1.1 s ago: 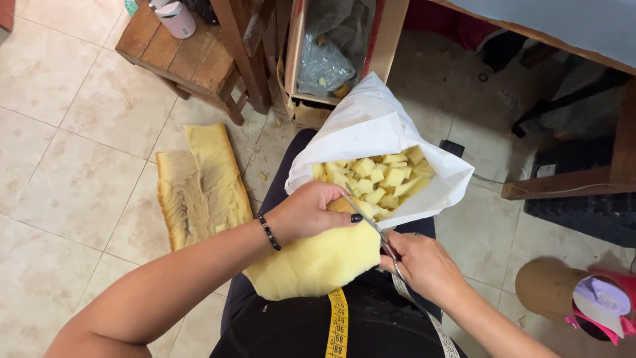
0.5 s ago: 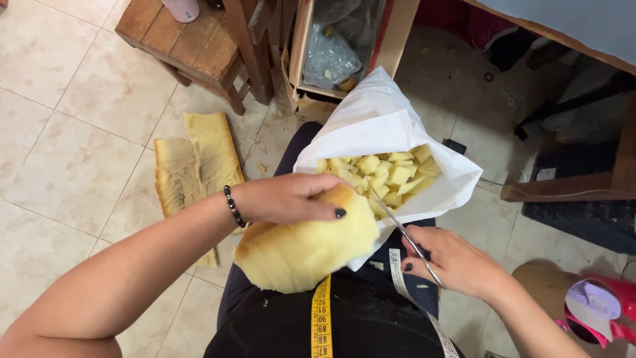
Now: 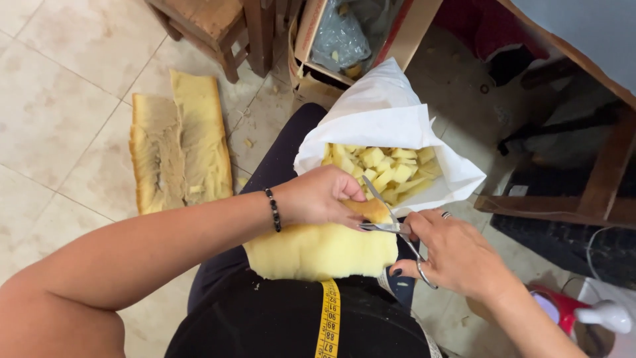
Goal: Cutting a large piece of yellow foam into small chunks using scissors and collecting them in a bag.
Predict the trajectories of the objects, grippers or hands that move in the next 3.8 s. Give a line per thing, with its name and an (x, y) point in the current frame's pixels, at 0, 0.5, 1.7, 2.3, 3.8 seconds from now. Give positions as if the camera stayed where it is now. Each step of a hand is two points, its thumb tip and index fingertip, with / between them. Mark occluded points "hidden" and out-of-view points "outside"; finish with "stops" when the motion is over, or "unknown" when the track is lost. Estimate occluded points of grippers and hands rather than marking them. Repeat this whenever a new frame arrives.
left hand: (368, 227)/(369, 219) (368, 228)/(359, 188) (365, 218)/(349, 222) (365, 226)/(351, 227) (360, 235)/(368, 230)
right hand: (394, 271)/(411, 238) (395, 255)/(423, 259) (393, 261)/(431, 253) (394, 265)/(420, 255) (410, 277)/(434, 256)

